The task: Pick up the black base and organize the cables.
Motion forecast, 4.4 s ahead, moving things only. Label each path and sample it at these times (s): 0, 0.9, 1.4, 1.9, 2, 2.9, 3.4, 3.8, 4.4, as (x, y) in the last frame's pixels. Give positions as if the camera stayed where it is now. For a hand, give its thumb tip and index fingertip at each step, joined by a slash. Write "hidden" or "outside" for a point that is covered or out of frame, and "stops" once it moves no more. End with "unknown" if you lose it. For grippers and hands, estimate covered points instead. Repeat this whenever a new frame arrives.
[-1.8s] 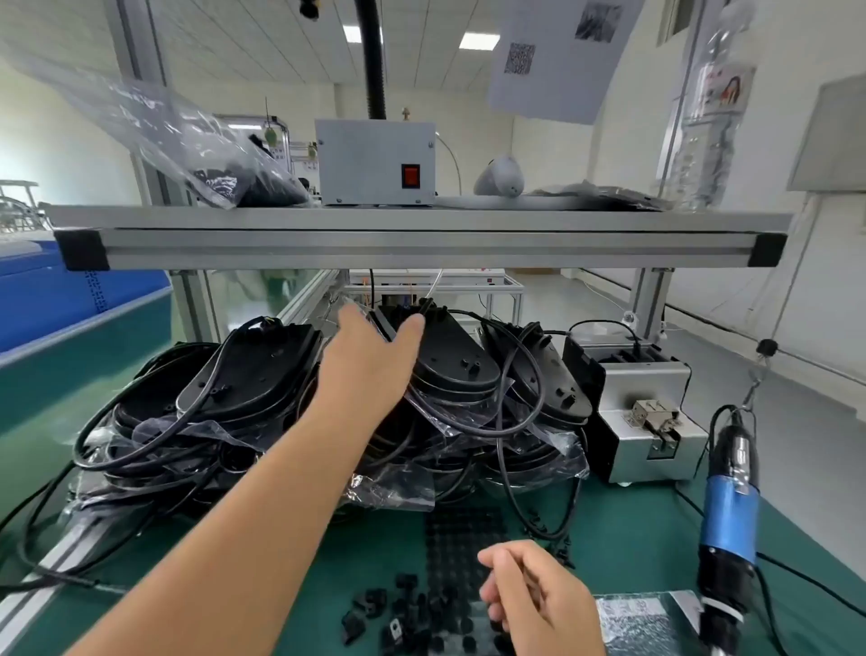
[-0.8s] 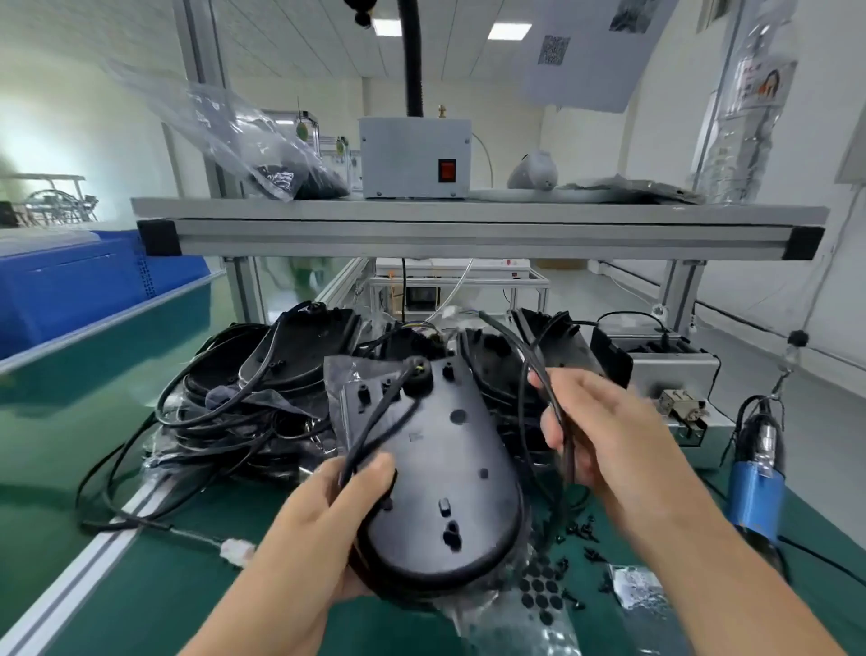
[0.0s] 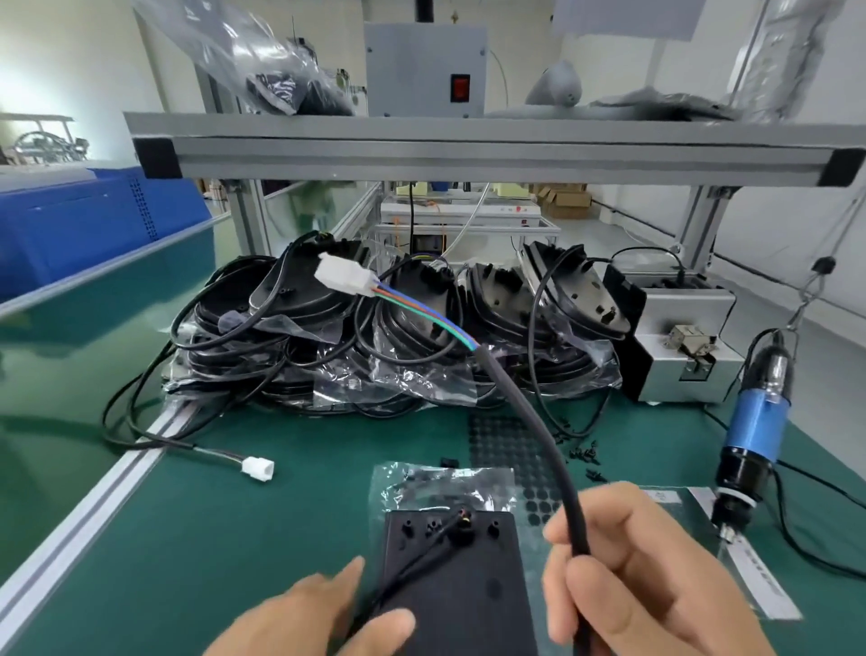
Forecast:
black base with cable: (453, 588) (448, 602) (438, 606) (430, 615) (429, 616) (437, 607) (457, 600) (457, 592) (477, 583)
left hand: (388, 573)/(399, 504) (327, 248)/(338, 259) (78, 241)/(88, 246) (285, 341)/(285, 342) (298, 335)/(299, 336) (311, 508)/(326, 510) (420, 498)/(408, 468) (475, 508)/(478, 431) (480, 475)/(489, 439)
right hand: (589, 634)/(538, 581) (381, 325)/(375, 358) (384, 311)/(381, 385) (401, 332)/(383, 374) (405, 327)/(385, 366) (456, 520)/(437, 511) (495, 526)/(462, 527) (489, 514)/(455, 471) (507, 516)/(483, 510)

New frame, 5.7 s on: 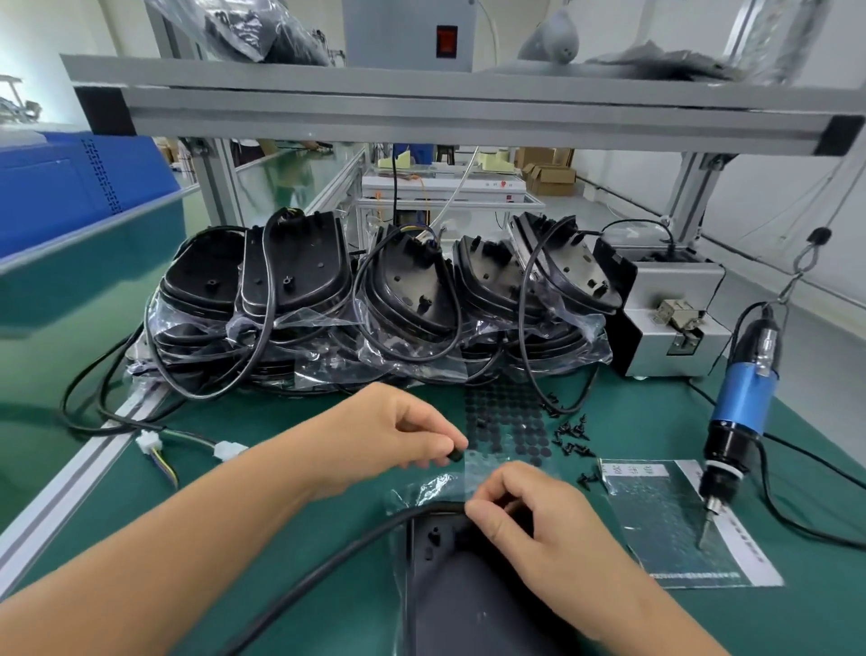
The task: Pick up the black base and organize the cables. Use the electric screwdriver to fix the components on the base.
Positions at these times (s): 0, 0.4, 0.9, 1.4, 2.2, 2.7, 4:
black base with cable: (474, 598) (470, 608) (470, 607) (470, 611) (487, 611) stops
small black cable clamp: (455, 454) (449, 490) (454, 508) (464, 529) (473, 536) (482, 543) (482, 543)
left hand: (451, 449)/(465, 448) (451, 477)/(452, 480) (457, 489)/(463, 490) (467, 510)/(470, 511) (476, 524)/(485, 519) (499, 477)/(498, 488) (537, 447)/(538, 436)
right hand: (464, 503)/(476, 523) (461, 500)/(473, 518) (461, 501)/(470, 517) (471, 512)/(476, 522) (604, 460)/(585, 445) (588, 459)/(570, 445) (761, 432)/(778, 436)

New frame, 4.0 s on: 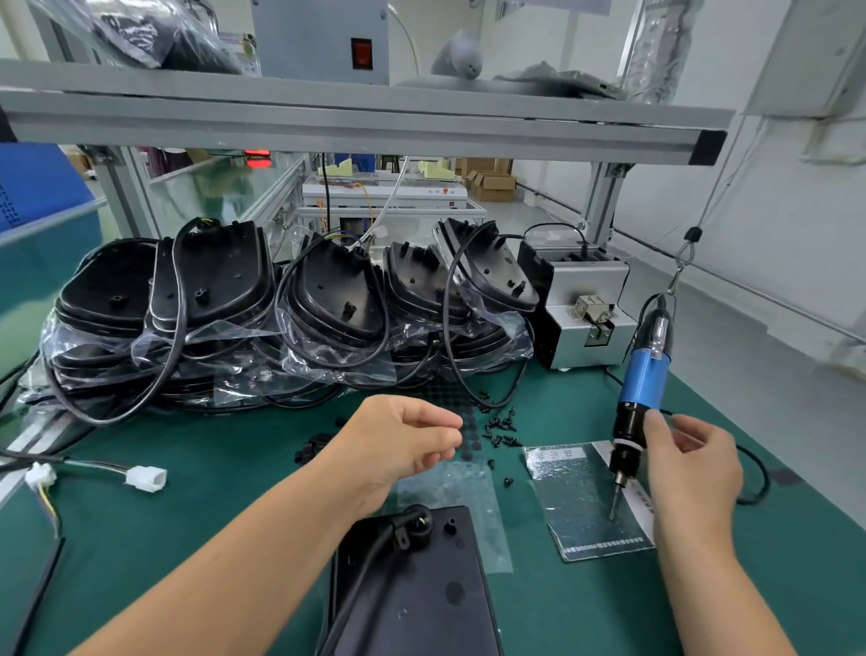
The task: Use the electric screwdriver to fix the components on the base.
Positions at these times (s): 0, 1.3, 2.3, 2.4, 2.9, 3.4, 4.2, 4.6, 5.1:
blue and black electric screwdriver: (644, 380) (575, 305) (547, 310) (545, 301) (538, 314) (553, 315) (581, 325) (597, 327) (573, 355)
small black screw: (459, 433) (449, 456) (438, 482) (433, 472) (413, 473) (421, 481) (422, 477) (414, 471) (406, 507)
left hand: (459, 441)/(460, 430) (452, 471)/(453, 452) (439, 485)/(443, 453) (437, 478)/(439, 452) (414, 482)/(416, 464) (421, 487)/(420, 457) (421, 482)/(438, 421) (415, 462)/(422, 409) (400, 522)/(392, 530)
right hand: (654, 409)/(669, 412) (576, 312)/(543, 307) (554, 278)/(533, 267) (559, 267)/(533, 260) (526, 262)/(517, 269) (564, 250)/(511, 248) (576, 245)/(547, 249) (618, 254)/(565, 244) (586, 287)/(542, 273)

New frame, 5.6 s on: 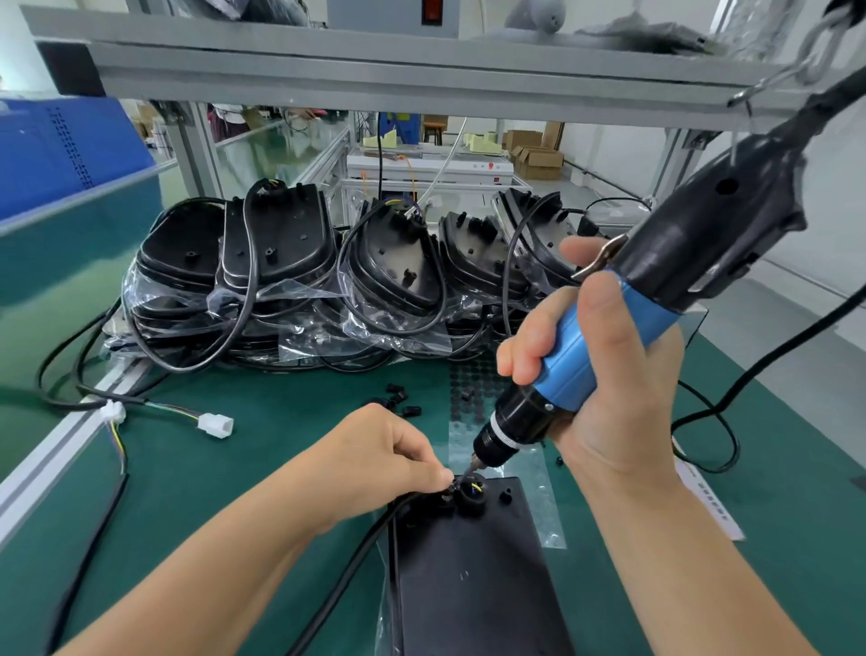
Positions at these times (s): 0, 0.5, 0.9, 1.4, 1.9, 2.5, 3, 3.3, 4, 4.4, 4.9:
black base with cable: (474, 573) (472, 572) (472, 571) (471, 571) (471, 570) (471, 570) (425, 569) (414, 573) (430, 568) stops
blue and black electric screwdriver: (602, 338) (550, 344) (532, 328) (504, 330) (498, 330) (509, 325) (684, 321) (706, 348) (687, 352) stops
small black cable clamp: (448, 496) (446, 495) (445, 494) (445, 496) (444, 495) (445, 496) (381, 478) (370, 478) hidden hidden hidden
small black screw: (457, 484) (441, 490) (438, 489) (438, 491) (437, 493) (440, 496) hidden hidden hidden hidden hidden
left hand: (462, 476)/(446, 488) (455, 476)/(444, 484) (454, 477)/(443, 485) (448, 476)/(428, 493) (445, 479)/(435, 494) (448, 477)/(439, 486) (384, 464)/(384, 471) (370, 464)/(372, 469) (444, 437)/(451, 432) (503, 436)/(487, 404) (518, 449)/(491, 414)
right hand: (584, 270)/(550, 255) (507, 278)/(489, 248) (481, 278)/(467, 261) (446, 299)/(442, 276) (439, 302)/(432, 281) (455, 287)/(440, 267) (652, 269)/(658, 283) (688, 292)/(687, 316) (605, 373)/(607, 356) (514, 418)/(509, 418) (519, 418)/(516, 424)

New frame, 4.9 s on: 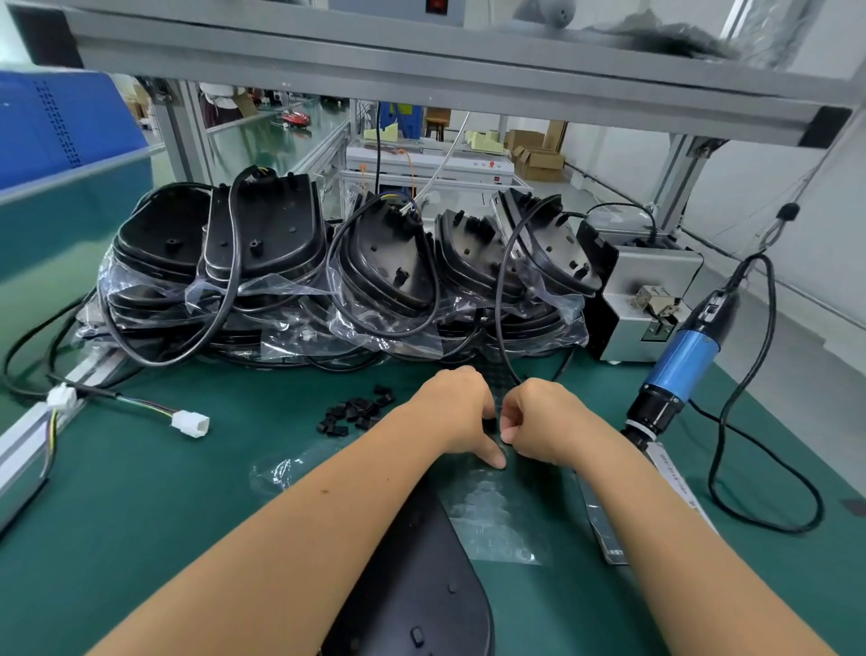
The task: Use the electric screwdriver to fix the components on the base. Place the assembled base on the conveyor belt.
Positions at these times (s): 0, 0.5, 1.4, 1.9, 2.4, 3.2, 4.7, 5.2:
black base with cable: (417, 584) (417, 584) (388, 598) (392, 588) (375, 595) (181, 342) (6, 524) outside
small round black adhesive pad: (502, 436) (510, 438) (398, 529) (413, 523) (351, 425) (242, 256) hidden hidden
left hand: (506, 459)/(481, 420) (501, 461)/(479, 426) (410, 501)/(430, 433) (370, 492)/(373, 422) (336, 506)/(304, 484) (127, 247)/(174, 282) outside/(4, 467) outside
right hand: (508, 426)/(506, 432) (518, 424)/(515, 432) (413, 507)/(415, 518) (416, 504)/(436, 503) (405, 498)/(432, 516) outside/(58, 613) (184, 527)/(137, 535) (147, 491)/(114, 523)

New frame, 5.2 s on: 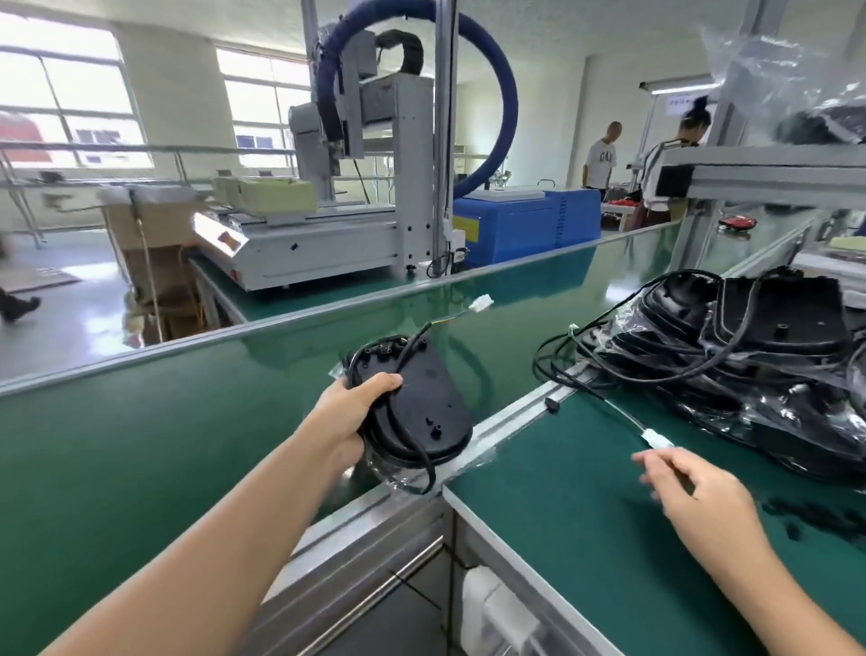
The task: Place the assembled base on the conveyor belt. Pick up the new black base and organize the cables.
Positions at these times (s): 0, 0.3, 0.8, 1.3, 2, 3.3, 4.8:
black base with cable: (413, 403) (250, 439) (59, 509) (45, 520) outside hidden hidden
black base with cable: (785, 314) (785, 314) (785, 314) hidden hidden (812, 296) outside
left hand: (401, 381)/(395, 378) (237, 413)/(232, 411) (41, 485)/(43, 491) (38, 485)/(13, 517) (198, 385)/(178, 362) (791, 285)/(763, 304) (632, 447)/(606, 433)
right hand: (644, 460)/(629, 465) (563, 443)/(550, 453) (516, 450)/(512, 466) (476, 450)/(467, 462) (447, 428)/(432, 439) outside outside/(861, 498)

